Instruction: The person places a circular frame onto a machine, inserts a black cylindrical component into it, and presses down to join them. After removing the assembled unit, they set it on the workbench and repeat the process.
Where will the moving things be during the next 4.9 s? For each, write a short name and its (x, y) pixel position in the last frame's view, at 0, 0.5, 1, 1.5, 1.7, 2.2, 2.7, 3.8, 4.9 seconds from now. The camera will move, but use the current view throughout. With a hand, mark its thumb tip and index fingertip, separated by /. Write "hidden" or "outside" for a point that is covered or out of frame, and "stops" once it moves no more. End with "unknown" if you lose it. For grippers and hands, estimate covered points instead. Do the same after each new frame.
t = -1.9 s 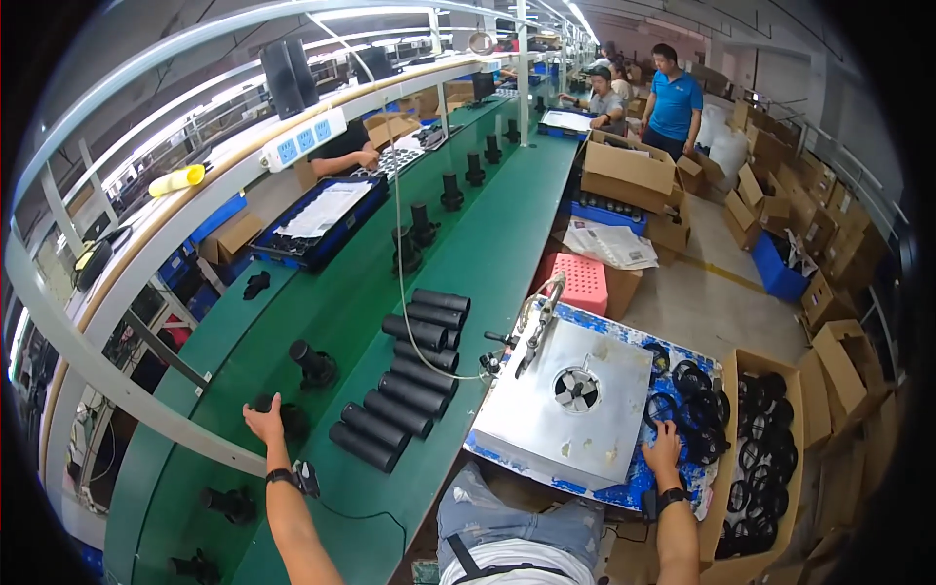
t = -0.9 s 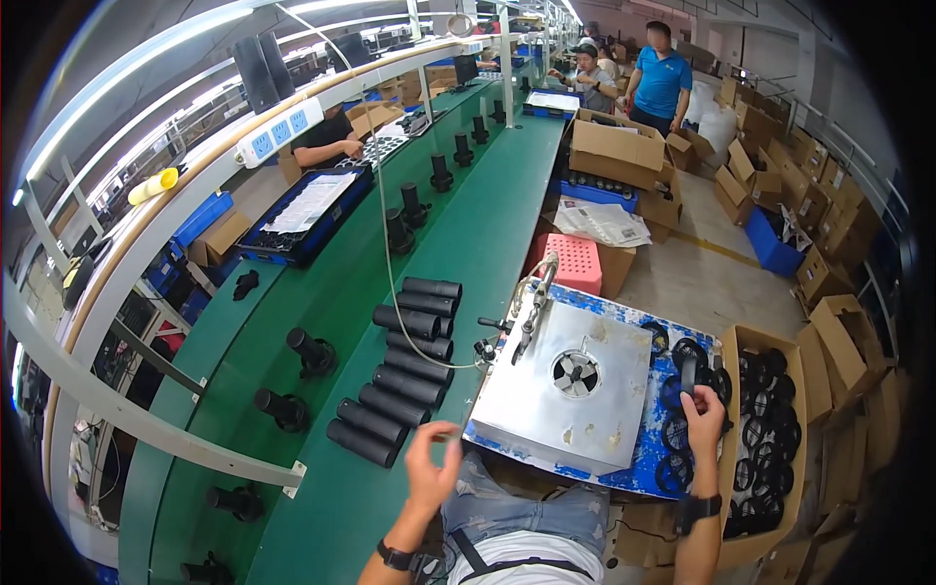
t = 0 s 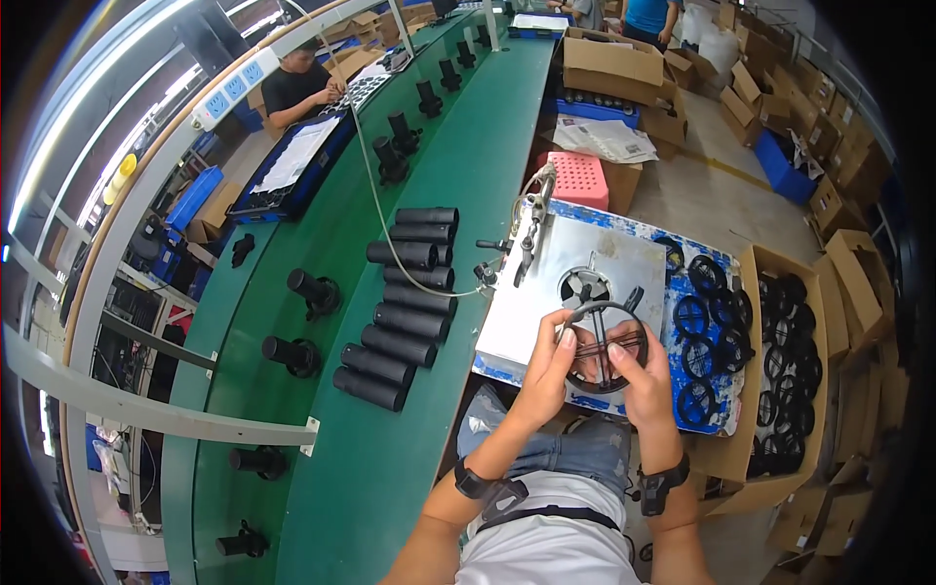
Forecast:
black circular frame: (601, 347) (583, 340) (591, 342) (589, 334) (593, 312) (593, 289) stops
left hand: (568, 336)/(575, 318) (566, 337)/(589, 346) (561, 325)/(570, 318) (589, 343)/(573, 304) (587, 318)/(585, 283) (580, 279)/(582, 255) (578, 288)/(574, 262) (479, 226)/(471, 226) (590, 324)/(581, 306)
right hand: (613, 350)/(614, 335) (639, 368)/(630, 306) (586, 351)/(595, 324) (596, 342)/(597, 317) (598, 317)/(599, 288) (595, 302)/(607, 265) (590, 318)/(612, 272) (586, 317)/(609, 263) (599, 295)/(620, 287)

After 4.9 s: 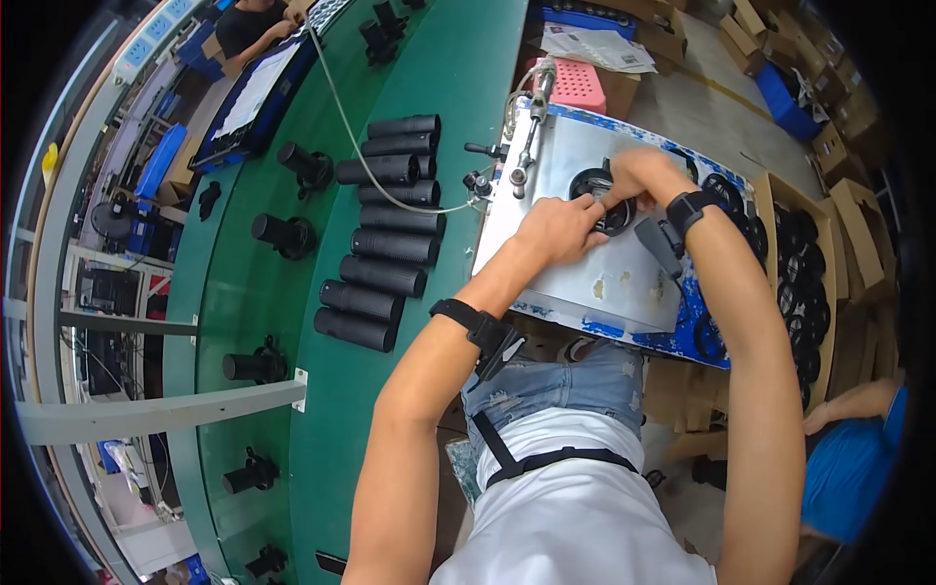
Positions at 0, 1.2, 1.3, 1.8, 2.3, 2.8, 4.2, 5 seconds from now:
black cylindrical tube: (354, 329) (354, 329) (354, 329) (371, 315) (469, 346) (655, 310) (614, 183) (615, 176)
left hand: (602, 240)/(590, 218) (349, 343)/(345, 334) (334, 348)/(327, 342) (355, 297)/(330, 321) (431, 350)/(402, 313) (597, 306)/(598, 274) (550, 239)/(549, 235) (555, 241)/(552, 237)
right hand: (609, 206)/(632, 198) (673, 234)/(678, 219) (667, 231)/(673, 216) (675, 248)/(686, 232) (517, 397)/(517, 314) (671, 351)/(685, 254) (600, 183)/(613, 155) (611, 192)/(609, 157)

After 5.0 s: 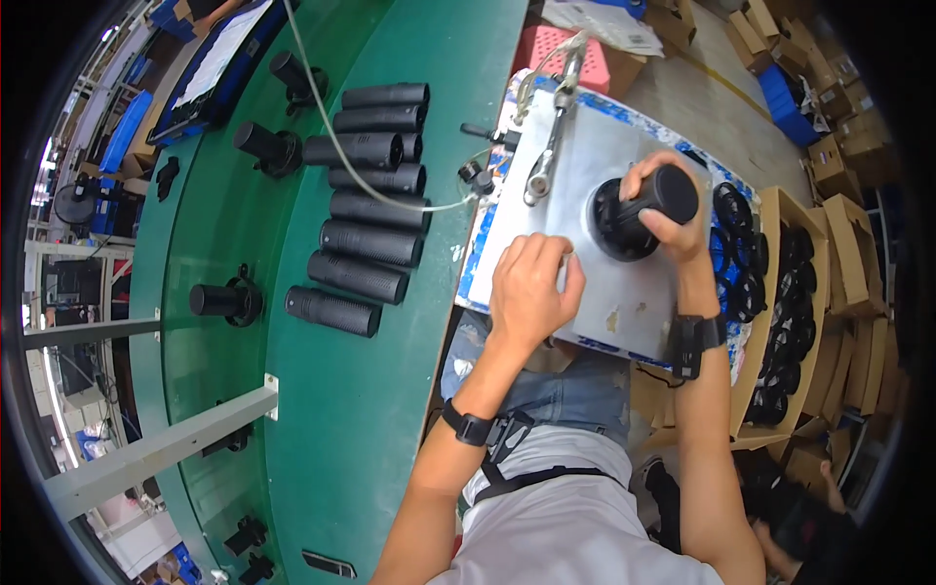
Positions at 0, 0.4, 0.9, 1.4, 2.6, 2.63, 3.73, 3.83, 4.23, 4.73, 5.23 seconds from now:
black circular frame: (623, 219) (623, 219) (623, 219) (623, 219) (453, 361) (391, 343) (228, 333) stops
black cylindrical tube: (654, 203) (651, 205) (649, 206) (648, 200) (418, 370) (357, 356) (206, 333) stops
black circular frame: hidden hidden hidden hidden hidden hidden (680, 294) (683, 289) (731, 295) (599, 329) (626, 327)
left hand: (568, 260)/(566, 258) (570, 264)/(566, 261) (566, 266)/(564, 262) (469, 123)/(470, 109) (451, 384)/(385, 334) (411, 372)/(344, 333) (349, 348)/(316, 337) (385, 346)/(353, 332) (494, 361)/(484, 341) (561, 305)/(568, 307) (599, 335)/(589, 333)
right hand: (645, 220)/(646, 176) (636, 195)/(656, 170) (636, 217)/(641, 173) (634, 207)/(640, 172) (554, 428)/(550, 326) (580, 419)/(574, 324) (671, 309)/(696, 290) (671, 307)/(696, 289) (731, 306)/(762, 281) (643, 358)/(679, 272) (631, 339)/(636, 303)

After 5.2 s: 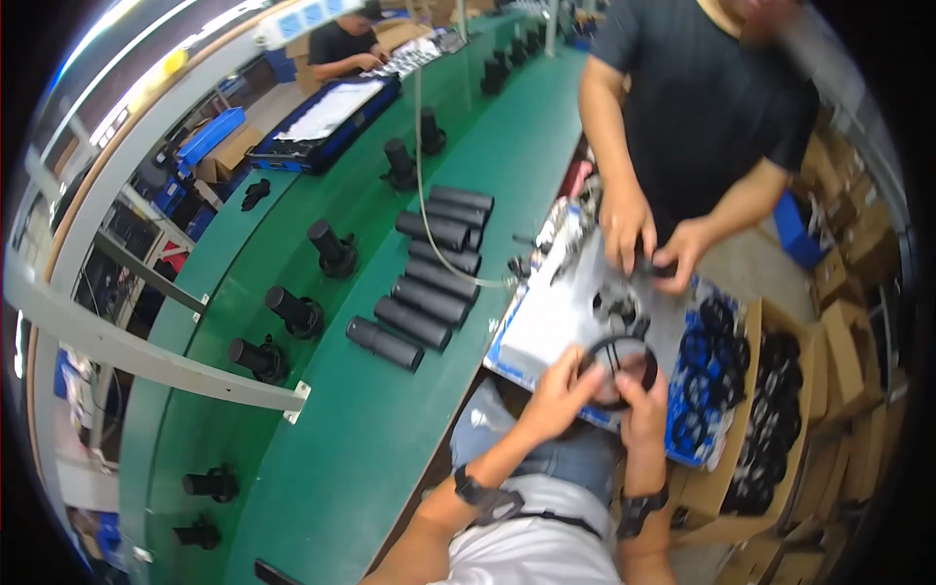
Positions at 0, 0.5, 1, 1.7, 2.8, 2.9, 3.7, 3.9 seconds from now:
black cylindrical tube: (385, 344) (385, 344) (385, 344) (385, 344) (393, 337) (392, 338) (557, 372) (587, 377)
black circular frame: (617, 371) (628, 381) (620, 374) (353, 412) hidden hidden hidden hidden
left hand: (597, 371)/(590, 376) (626, 387)/(609, 369) (615, 379)/(609, 347) (357, 412)/(342, 403) (401, 333)/(347, 339) (416, 338)/(355, 335) (521, 362)/(511, 307) (557, 378)/(565, 338)
right hand: (621, 380)/(626, 359) (632, 393)/(636, 377) (618, 385)/(626, 371) (587, 377)/(588, 373) (691, 376)/(692, 378) (695, 399)/(700, 396) (605, 412)/(609, 379) (611, 420)/(645, 369)

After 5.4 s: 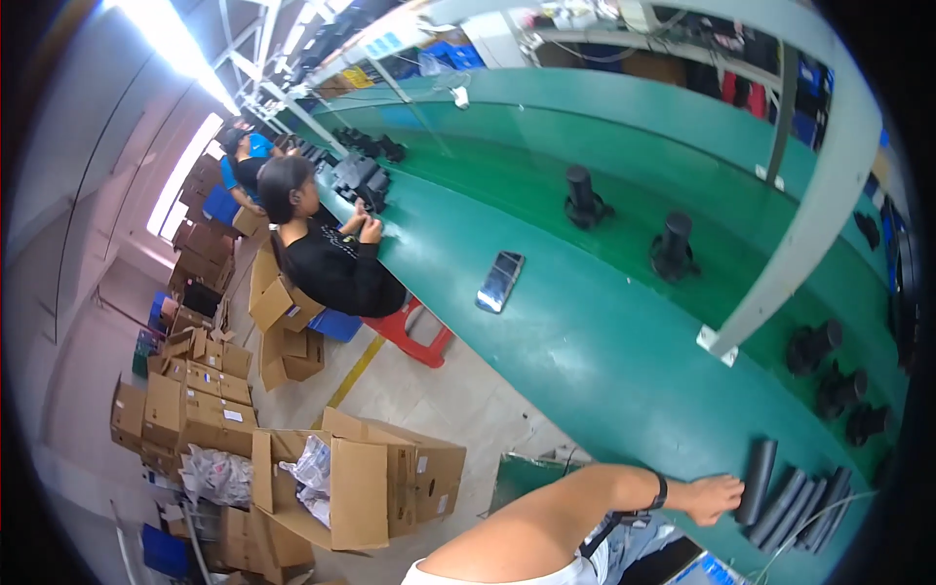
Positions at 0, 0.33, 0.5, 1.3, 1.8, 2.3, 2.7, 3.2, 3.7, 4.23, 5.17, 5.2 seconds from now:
black cylindrical tube: hidden hidden hidden outside outside hidden outside (802, 326) (812, 326) stops
black cylindrical tube: (756, 481) (756, 481) (756, 481) (756, 481) (756, 481) (756, 481) (756, 481) (756, 481) (762, 483) (739, 521) outside outside
black circular frame: outside outside outside outside outside outside outside (787, 342) (797, 339) stops
left hand: (716, 516)/(727, 505) (721, 512)/(734, 502) (721, 511)/(735, 501) (743, 504)/(747, 503) outside outside unknown

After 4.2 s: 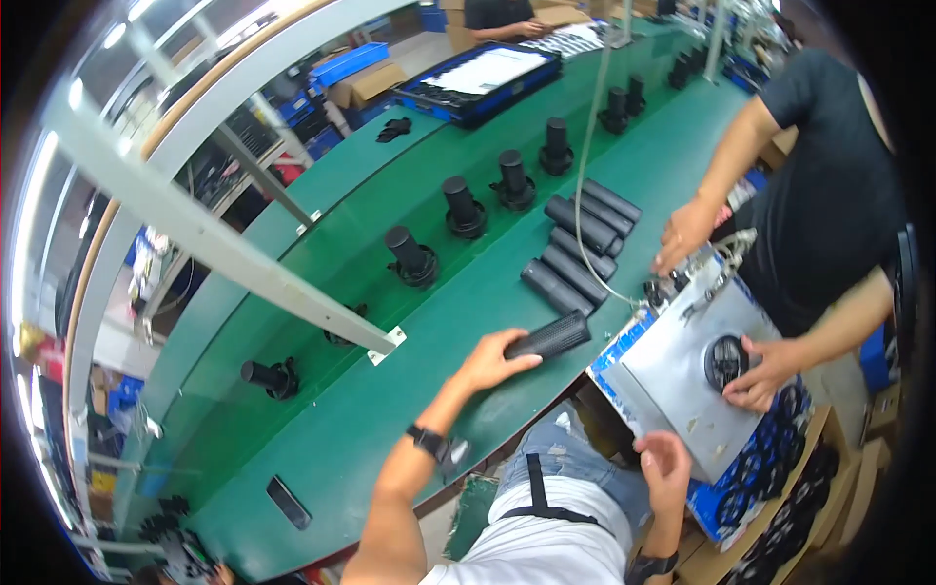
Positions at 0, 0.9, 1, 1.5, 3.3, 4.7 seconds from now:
black cylindrical tube: (547, 341) (728, 456) (732, 452) (770, 421) (759, 431) (759, 432)
left hand: (536, 360)/(527, 337) (667, 450)/(687, 421) (668, 433)/(685, 407) (664, 372)/(666, 370) (657, 375)/(659, 375) unknown
right hand: (643, 457)/(651, 437) (759, 498)/(777, 450) (761, 492)/(778, 447) (776, 442)/(796, 408) (758, 436)/(778, 411) (749, 434)/(772, 413)

